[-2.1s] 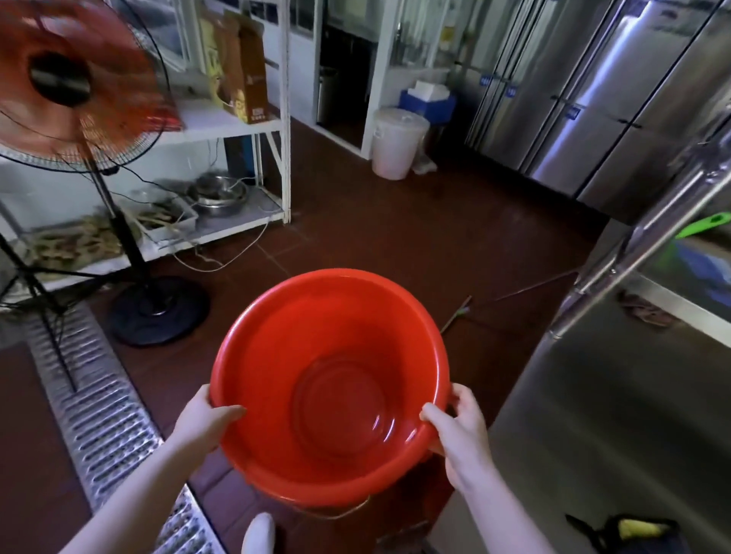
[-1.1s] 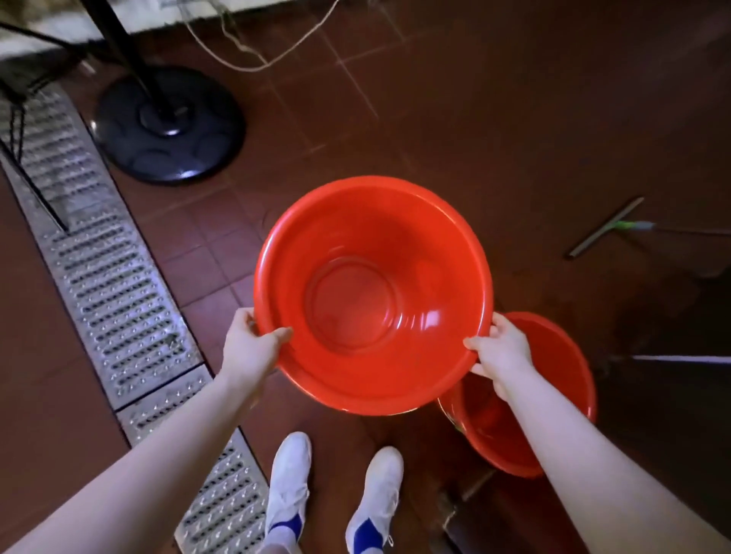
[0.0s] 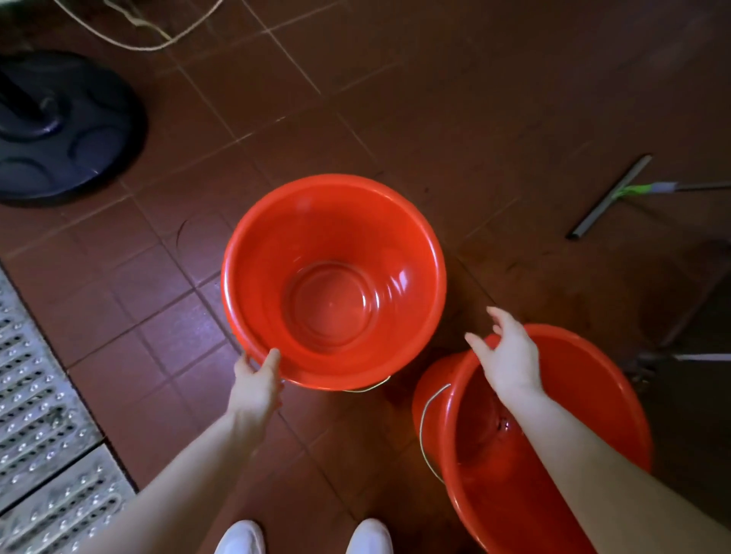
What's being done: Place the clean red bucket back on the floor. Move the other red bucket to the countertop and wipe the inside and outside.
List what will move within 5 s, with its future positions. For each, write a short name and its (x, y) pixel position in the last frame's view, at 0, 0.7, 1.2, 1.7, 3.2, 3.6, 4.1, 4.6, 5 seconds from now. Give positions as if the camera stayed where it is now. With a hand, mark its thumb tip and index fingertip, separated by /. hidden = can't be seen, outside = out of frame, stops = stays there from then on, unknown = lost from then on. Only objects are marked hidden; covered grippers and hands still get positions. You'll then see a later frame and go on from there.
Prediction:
red plastic bucket: (531, 445) (506, 438) (482, 454) (516, 446) hidden hidden hidden hidden hidden
left hand: (278, 348)/(266, 352) (463, 504)/(452, 477) (461, 530)/(446, 479) outside unknown
right hand: (467, 337)/(487, 310) (603, 515)/(654, 480) (604, 532)/(631, 524) outside unknown

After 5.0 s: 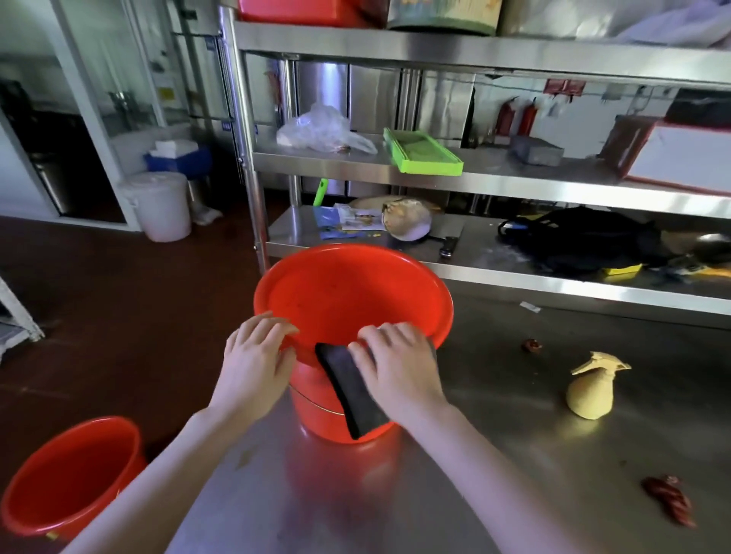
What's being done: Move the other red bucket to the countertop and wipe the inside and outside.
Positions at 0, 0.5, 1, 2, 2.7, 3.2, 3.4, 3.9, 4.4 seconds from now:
red plastic bucket: (351, 331) (345, 331) (333, 327) (342, 344) (343, 344) (335, 349) (337, 348) (333, 347) (323, 343)
dark grey and yellow cloth: (356, 386) (426, 307) (374, 343) (418, 335) (410, 343) (416, 336) (408, 340) (400, 356) (356, 376)
left hand: (288, 347)/(294, 337) (315, 354)/(298, 351) (327, 363)/(309, 354) (293, 362)/(287, 361) (313, 369)/(307, 365) (275, 378)/(280, 355) (280, 368)/(277, 360) (267, 371)/(273, 353) (317, 398)/(300, 382)
right hand: (357, 341)/(368, 350) (430, 311)/(431, 324) (374, 340)/(378, 358) (425, 326)/(423, 350) (420, 330)/(422, 355) (427, 327)/(427, 343) (423, 331)/(422, 355) (399, 335)/(406, 355) (349, 365)/(355, 385)

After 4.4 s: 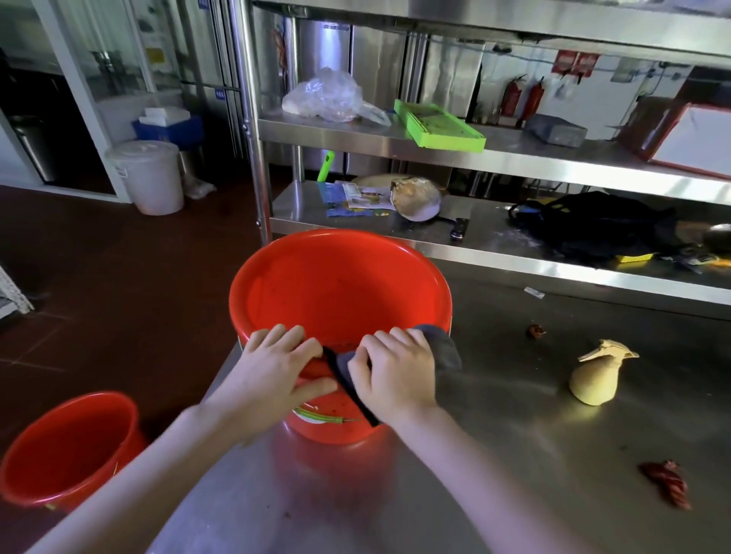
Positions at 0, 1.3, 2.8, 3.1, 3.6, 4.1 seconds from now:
red plastic bucket: (340, 326) (347, 323) (355, 335) (357, 335) (346, 338) (350, 341)
dark grey and yellow cloth: (388, 363) (422, 355) (406, 371) (441, 338) (435, 347) (404, 372)
left hand: (336, 382)/(314, 365) (348, 376)/(326, 373) (339, 388)/(328, 372) (305, 362)/(301, 349) (348, 389)/(336, 377) (301, 377)/(289, 362)
right hand: (367, 348)/(373, 370) (376, 345)/(379, 367) (395, 355)/(398, 375) (444, 321)/(445, 344) (433, 334)/(432, 350) (399, 360)/(400, 376)

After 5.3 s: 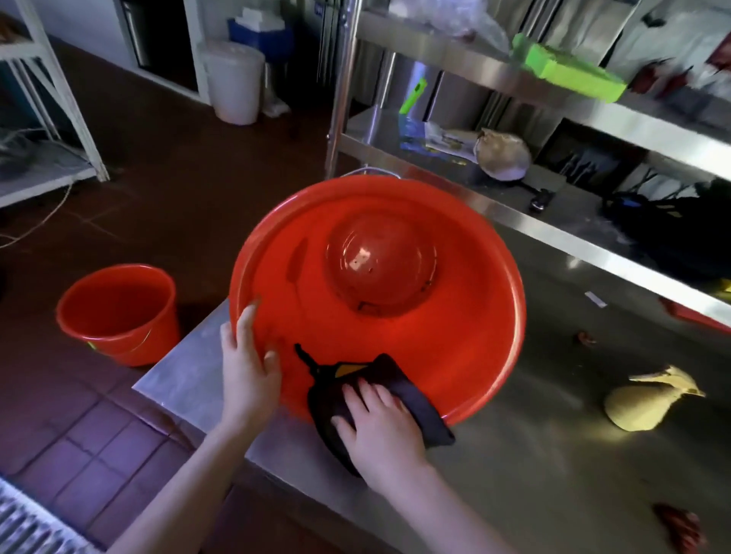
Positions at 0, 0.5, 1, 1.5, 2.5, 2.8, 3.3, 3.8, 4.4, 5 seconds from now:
red plastic bucket: (377, 299) (383, 266) (347, 240) (351, 235) (334, 231) (344, 241) (366, 243) (359, 256) (356, 256) (364, 257)
dark grey and yellow cloth: (375, 406) (377, 348) (376, 276) (329, 314) (355, 276) (360, 282) (340, 315) (372, 297) (361, 294) (396, 304)
left hand: (263, 350)/(255, 298) (293, 332)/(279, 296) (299, 314)/(279, 282) (289, 302)/(272, 277) (277, 288)/(258, 269) (261, 263)/(260, 230) (280, 305)/(271, 273) (284, 307)/(276, 285) (282, 304)/(276, 285) (259, 290)/(271, 261)
right hand: (336, 413)/(345, 376) (348, 341)/(364, 318) (354, 269)/(367, 258) (309, 304)/(319, 281) (332, 264)/(347, 255) (339, 275)/(350, 260) (314, 306)/(328, 284) (348, 285)/(366, 275) (340, 281)/(357, 270) (370, 296)/(389, 280)

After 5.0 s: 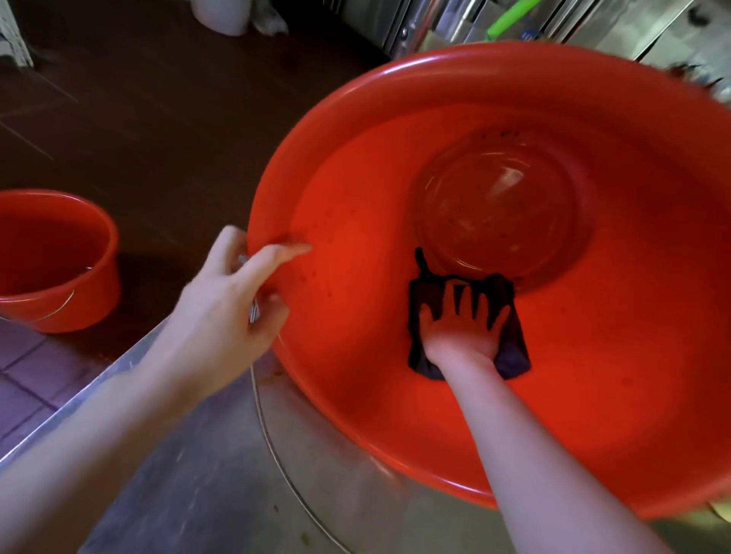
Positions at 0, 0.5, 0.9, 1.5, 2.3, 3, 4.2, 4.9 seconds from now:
red plastic bucket: (500, 265) (484, 271) (496, 281) (582, 271) (464, 257) (534, 273) (533, 271) (505, 259)
dark grey and yellow cloth: (465, 323) (376, 377) (427, 317) (399, 391) (363, 358) (485, 327) (434, 318) (410, 290)
left hand: (275, 293)/(306, 241) (298, 374)/(309, 300) (293, 357)/(303, 276) (361, 365)/(359, 288) (307, 368)/(288, 304) (349, 332)/(356, 269) (337, 336)/(328, 297) (317, 346)/(308, 299)
right hand: (428, 305)/(454, 283) (335, 355)/(362, 312) (394, 292)/(416, 273) (352, 369)/(365, 304) (316, 343)/(341, 291) (443, 311)/(466, 290) (400, 296)/(423, 277) (381, 267)/(407, 255)

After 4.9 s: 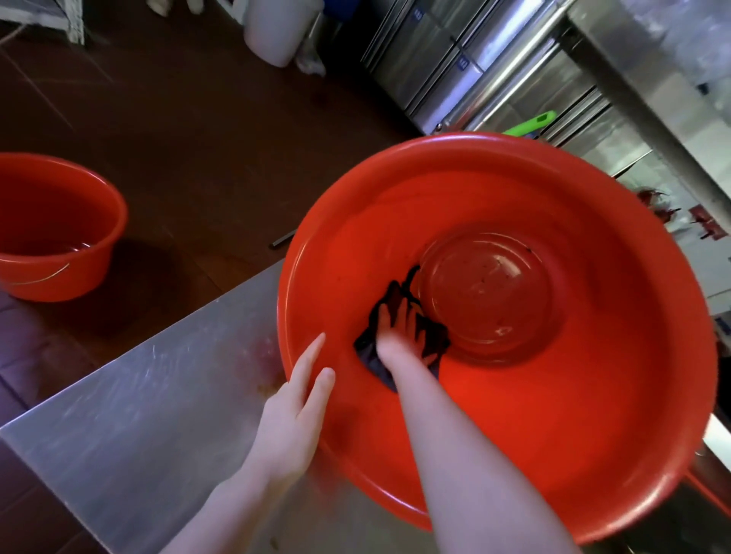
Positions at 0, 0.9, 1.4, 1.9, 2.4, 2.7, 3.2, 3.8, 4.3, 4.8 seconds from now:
red plastic bucket: (493, 329) (552, 311) (528, 309) (521, 290) (517, 258) (516, 237) (515, 229) (510, 225) (484, 211) (472, 198)
dark grey and yellow cloth: (401, 335) (392, 341) (366, 320) (373, 302) (375, 279) (366, 225) (373, 287) (371, 246) (364, 193) (363, 253)
left hand: (329, 367)/(325, 326) (376, 275)/(369, 220) (355, 254)/(371, 208) (347, 283)/(346, 228) (352, 274)/(346, 224) (363, 257)/(350, 201) (381, 175)/(400, 111) (358, 187)/(396, 115) (324, 191)/(358, 110) (344, 132)/(381, 76)
right hand: (381, 309)/(404, 303) (376, 308)/(389, 297) (331, 300)/(366, 256) (352, 270)/(380, 251) (364, 252)/(380, 246) (340, 202)/(379, 178) (362, 286)/(376, 270) (359, 234)/(383, 216) (357, 157)/(394, 161) (349, 227)/(371, 218)

